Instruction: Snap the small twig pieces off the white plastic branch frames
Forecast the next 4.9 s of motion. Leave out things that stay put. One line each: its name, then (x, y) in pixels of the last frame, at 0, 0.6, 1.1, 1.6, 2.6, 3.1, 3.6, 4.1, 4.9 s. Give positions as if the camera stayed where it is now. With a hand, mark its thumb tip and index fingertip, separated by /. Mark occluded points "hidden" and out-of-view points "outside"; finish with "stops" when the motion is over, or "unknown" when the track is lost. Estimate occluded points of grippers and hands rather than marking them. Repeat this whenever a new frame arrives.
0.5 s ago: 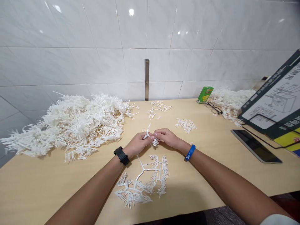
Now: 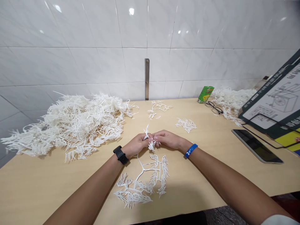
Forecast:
left hand: (156, 139)/(152, 144) (153, 133)/(151, 139) (154, 135)/(150, 142) (149, 130)/(147, 136) (151, 133)/(148, 139) (149, 129)/(147, 137) (152, 132)/(150, 139) (148, 128)/(146, 135) (150, 131)/(146, 137)
right hand: (153, 139)/(155, 145) (155, 133)/(155, 134) (150, 134)/(155, 142) (158, 126)/(161, 131) (152, 135)/(159, 142) (156, 128)/(157, 132) (149, 136)/(157, 143) (171, 125)/(172, 128) (150, 135)/(152, 142)

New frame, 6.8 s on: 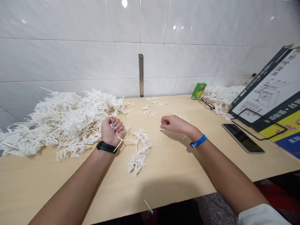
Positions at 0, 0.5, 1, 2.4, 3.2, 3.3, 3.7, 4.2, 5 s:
white plastic branch frame: (136, 144) (136, 142) (139, 144) (147, 151) (149, 153) (149, 153) (148, 156) (146, 156) (144, 158)
left hand: (115, 116)/(111, 123) (115, 117)/(112, 123) (119, 118)/(116, 124) (143, 125)/(144, 129) (140, 123)/(149, 121) (139, 122)/(150, 121) (145, 126)/(152, 125) (145, 125)/(152, 128) (138, 121)/(143, 127)
right hand: (164, 128)/(164, 128) (153, 224)/(154, 222) (176, 136)/(175, 137) (142, 129)/(144, 133) (139, 137)/(141, 135) (142, 133)/(140, 133) (143, 131)/(145, 136) (141, 133)/(142, 140) (143, 133)/(144, 140)

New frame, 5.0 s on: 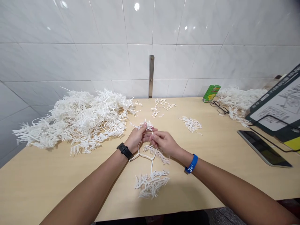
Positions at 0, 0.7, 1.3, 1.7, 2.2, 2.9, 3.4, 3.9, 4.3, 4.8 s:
white plastic branch frame: (152, 161) (157, 159) (158, 165) (157, 162) (158, 165) (153, 166) (155, 165) (157, 165) (149, 159) (150, 161)
left hand: (147, 123)/(152, 128) (147, 122)/(153, 121) (150, 124)/(155, 131) (145, 122)/(152, 124) (151, 124)/(158, 126) (146, 122)/(150, 131) (152, 124)/(156, 123) (154, 126)/(159, 130) (141, 118)/(145, 125) (143, 121)/(149, 123)
right hand: (152, 135)/(153, 142) (164, 125)/(162, 127) (149, 141)/(153, 150) (176, 118)/(171, 120) (153, 133)/(153, 139) (156, 135)/(154, 141) (159, 127)/(157, 132) (153, 136)/(156, 144) (156, 133)/(155, 139) (173, 124)/(173, 123)

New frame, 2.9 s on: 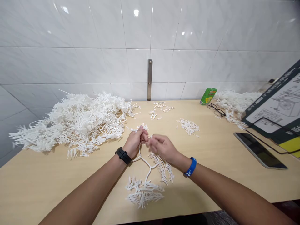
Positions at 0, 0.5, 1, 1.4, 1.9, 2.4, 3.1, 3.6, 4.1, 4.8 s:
white plastic branch frame: (150, 169) (153, 168) (154, 168) (147, 162) (147, 164) (147, 164) (147, 164) (151, 165) (147, 163) (150, 153)
left hand: (143, 125)/(148, 134) (149, 127)/(154, 126) (152, 129)/(156, 133) (138, 121)/(143, 128) (140, 123)/(147, 126) (142, 124)/(148, 127) (143, 123)/(149, 128) (139, 121)/(151, 122) (142, 123)/(147, 123) (139, 122)/(142, 128)
right hand: (153, 137)/(152, 144) (156, 129)/(154, 135) (150, 138)/(154, 146) (153, 136)/(152, 142) (171, 127)/(171, 125) (183, 118)/(180, 125) (178, 118)/(177, 124) (152, 141)/(149, 139) (155, 137)/(153, 141) (159, 133)/(159, 137)

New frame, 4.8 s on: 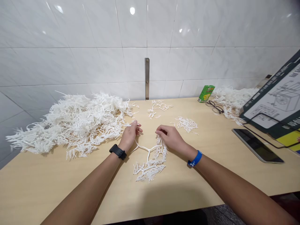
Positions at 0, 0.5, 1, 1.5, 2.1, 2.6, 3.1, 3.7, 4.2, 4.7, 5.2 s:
white plastic branch frame: (149, 152) (156, 141) (153, 153) (149, 160) (147, 156) (150, 158) (148, 160) (152, 157) (152, 161) (150, 166) (152, 157)
left hand: (138, 121)/(141, 127) (137, 122)/(145, 125) (152, 133)/(151, 131) (157, 141)/(153, 145) (151, 133)/(148, 138) (155, 134)/(153, 141) (152, 136)/(150, 141) (154, 133)/(150, 140) (155, 136)/(151, 144) (154, 140)/(151, 148) (152, 133)/(149, 140)
right hand: (157, 132)/(158, 136) (163, 122)/(165, 121) (153, 133)/(154, 133) (152, 137)/(155, 142) (158, 129)/(159, 132) (152, 135)/(157, 141) (157, 135)/(164, 141) (151, 136)/(157, 142) (153, 139)/(161, 146) (155, 142)/(165, 148) (159, 135)/(163, 144)

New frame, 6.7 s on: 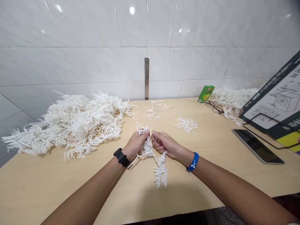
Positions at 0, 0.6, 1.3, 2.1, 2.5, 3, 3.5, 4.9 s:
white plastic branch frame: (152, 154) (149, 151) (151, 155) (147, 148) (148, 145) (153, 147) (154, 143) (155, 150)
left hand: (152, 130)/(150, 139) (150, 132)/(146, 137) (153, 132)/(148, 139) (144, 128)/(141, 133) (146, 127)/(143, 133) (153, 133)/(150, 137) (154, 135)/(150, 141) (154, 140)/(154, 144)
right hand: (152, 132)/(155, 141) (152, 138)/(158, 143) (146, 140)/(154, 147) (175, 120)/(174, 122) (165, 125)/(160, 127) (152, 137)/(154, 141) (154, 134)/(156, 137) (155, 136)/(159, 141)

